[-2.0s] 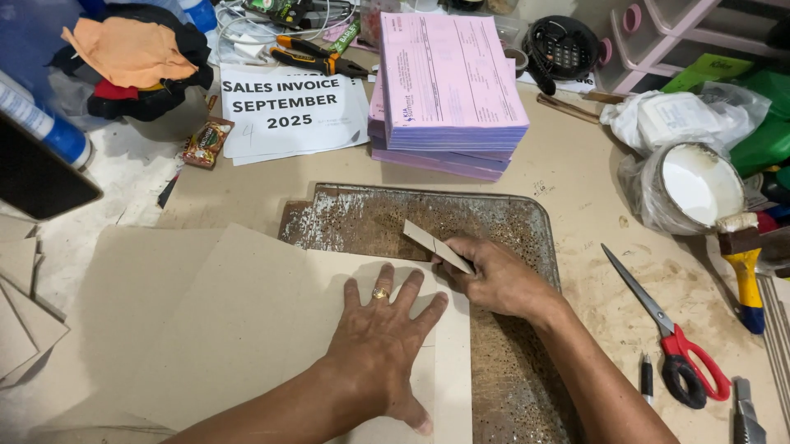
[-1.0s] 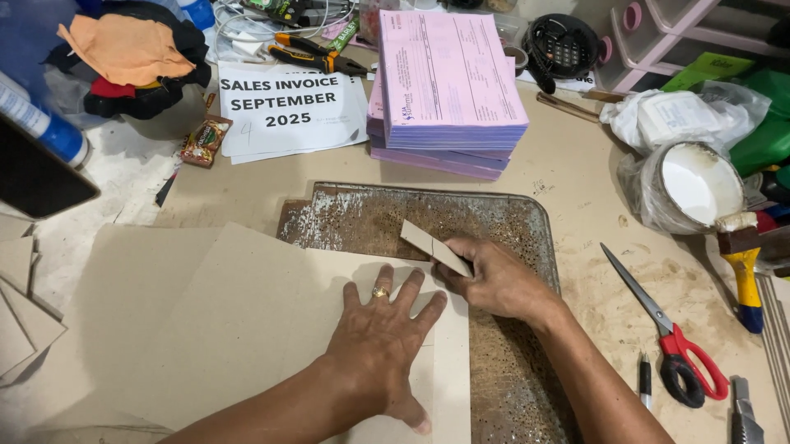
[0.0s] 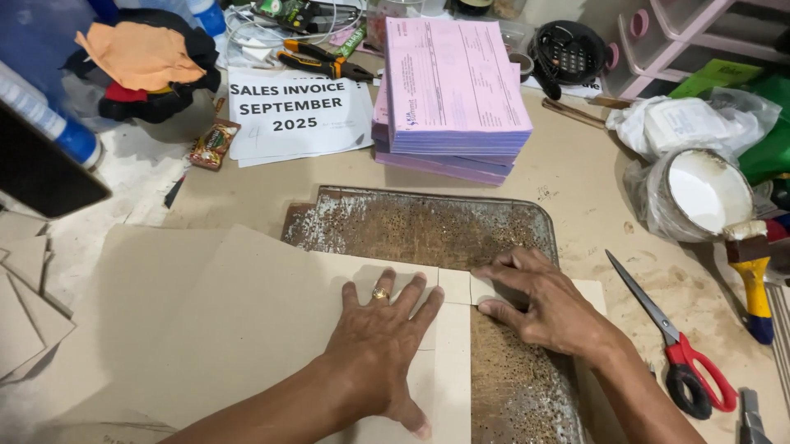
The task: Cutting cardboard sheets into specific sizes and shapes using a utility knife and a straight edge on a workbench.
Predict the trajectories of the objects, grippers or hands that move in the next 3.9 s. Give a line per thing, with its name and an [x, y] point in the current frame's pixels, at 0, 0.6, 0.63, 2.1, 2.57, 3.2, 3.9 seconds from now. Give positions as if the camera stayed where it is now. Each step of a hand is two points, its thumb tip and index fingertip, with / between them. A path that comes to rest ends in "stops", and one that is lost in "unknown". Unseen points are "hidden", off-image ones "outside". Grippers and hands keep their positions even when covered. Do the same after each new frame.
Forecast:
marked cardboard measuring strip: [512, 291] [509, 292] [510, 292] [509, 294] [509, 294] [482, 278] [449, 274]
left hand: [424, 439]/[441, 290] [426, 438]/[442, 290] [425, 439]/[442, 291] [428, 439]/[454, 309] [427, 438]/[454, 309] [424, 440]/[452, 307] [421, 442]/[443, 307]
right hand: [482, 310]/[471, 273] [482, 312]/[472, 277] [483, 312]/[473, 277] [480, 313]/[472, 279] [480, 313]/[472, 279] [457, 306]/[447, 261] [457, 310]/[428, 262]

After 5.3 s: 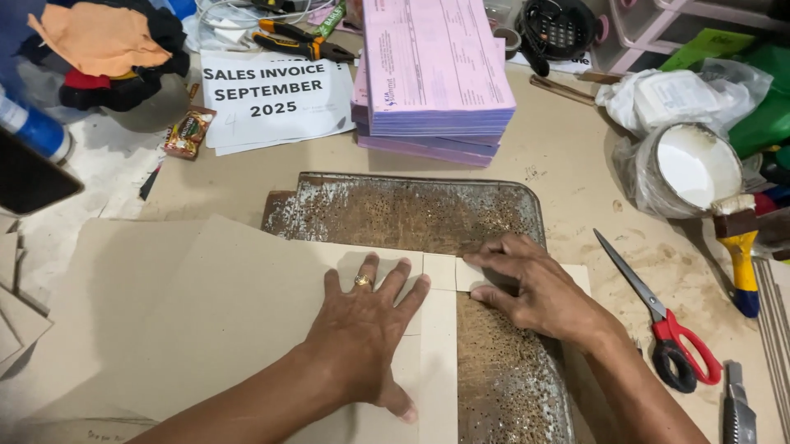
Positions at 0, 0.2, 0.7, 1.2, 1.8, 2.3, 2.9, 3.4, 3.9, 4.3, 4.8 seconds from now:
marked cardboard measuring strip: [496, 276] [496, 276] [497, 275] [496, 277] [500, 291] [509, 421] [501, 418] [502, 417] [527, 320] [563, 289] [563, 289]
black and grey utility knife: [738, 413] [738, 413] [738, 413] [738, 413] [738, 413] [738, 413] [738, 413] [738, 413] [738, 413] [738, 413] [773, 442]
left hand: [412, 424]/[427, 278] [413, 424]/[427, 278] [413, 421]/[422, 275] [412, 421]/[426, 279] [409, 419]/[422, 275] [413, 438]/[421, 281] [416, 440]/[420, 281] outside/[422, 282] [410, 432]/[418, 291] [393, 403]/[411, 274] [391, 417]/[403, 277]
right hand: [472, 297]/[463, 260] [474, 297]/[464, 263] [473, 297]/[462, 261] [472, 296]/[461, 263] [489, 317]/[475, 280] outside/[469, 406] outside/[463, 403] outside/[462, 401] [520, 354]/[531, 311] outside/[675, 425] outside/[772, 441]

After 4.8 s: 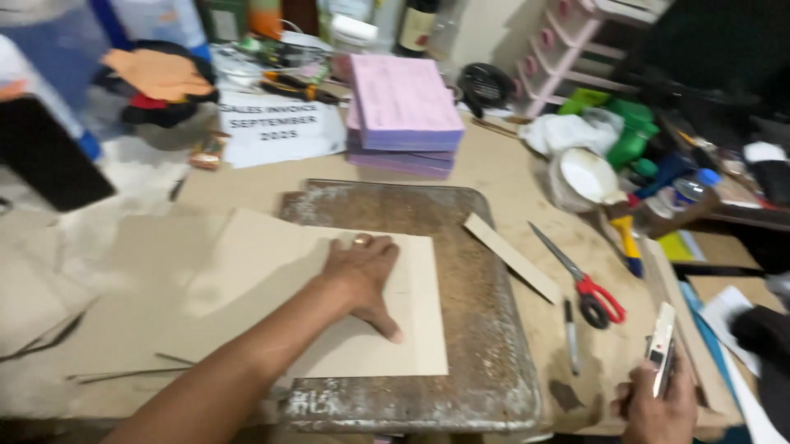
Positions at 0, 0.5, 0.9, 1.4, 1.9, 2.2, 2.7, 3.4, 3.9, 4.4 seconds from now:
black and grey utility knife: [662, 352] [427, 281] [420, 270] [411, 264] [424, 360] [424, 405] [439, 421] [433, 307] [416, 274] [417, 280]
right hand: [637, 361]/[656, 342] [431, 293]/[430, 264] [421, 280]/[427, 250] [412, 275]/[416, 245] [421, 386]/[426, 339] outside/[436, 402] outside/[470, 414] [431, 328]/[441, 290] [415, 287]/[423, 255] [418, 292]/[423, 264]

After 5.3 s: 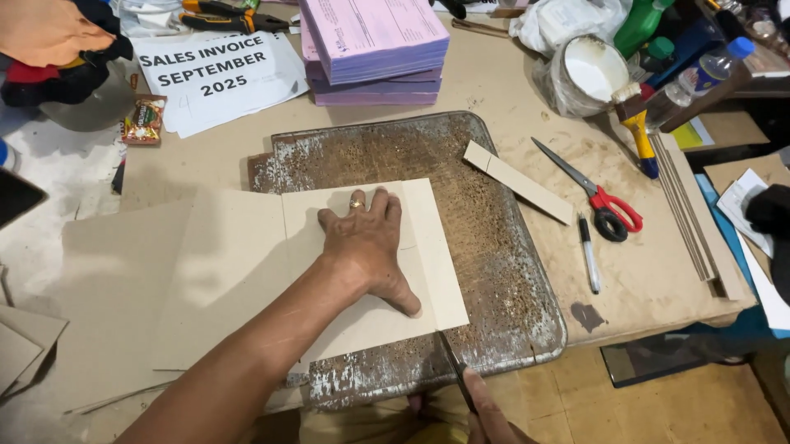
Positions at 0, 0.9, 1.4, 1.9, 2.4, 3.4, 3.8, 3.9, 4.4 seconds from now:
black and grey utility knife: [459, 375] [421, 224] [419, 220] [447, 328] [460, 382] [418, 221] [416, 220] [431, 270] [493, 290]
left hand: [416, 321]/[393, 206] [417, 323]/[396, 201] [412, 324]/[393, 214] [421, 323]/[397, 205] [425, 318]/[394, 207] [415, 318]/[394, 199] [401, 315]/[392, 210] [408, 314]/[393, 206] [418, 325]/[392, 210]
right hand: [469, 369]/[424, 383] [423, 243]/[428, 206] [416, 243]/[411, 216] [451, 365]/[450, 304] [474, 419]/[467, 371] [422, 237]/[423, 200] [413, 246]/[405, 222] [438, 289]/[421, 259] [454, 312]/[510, 258]

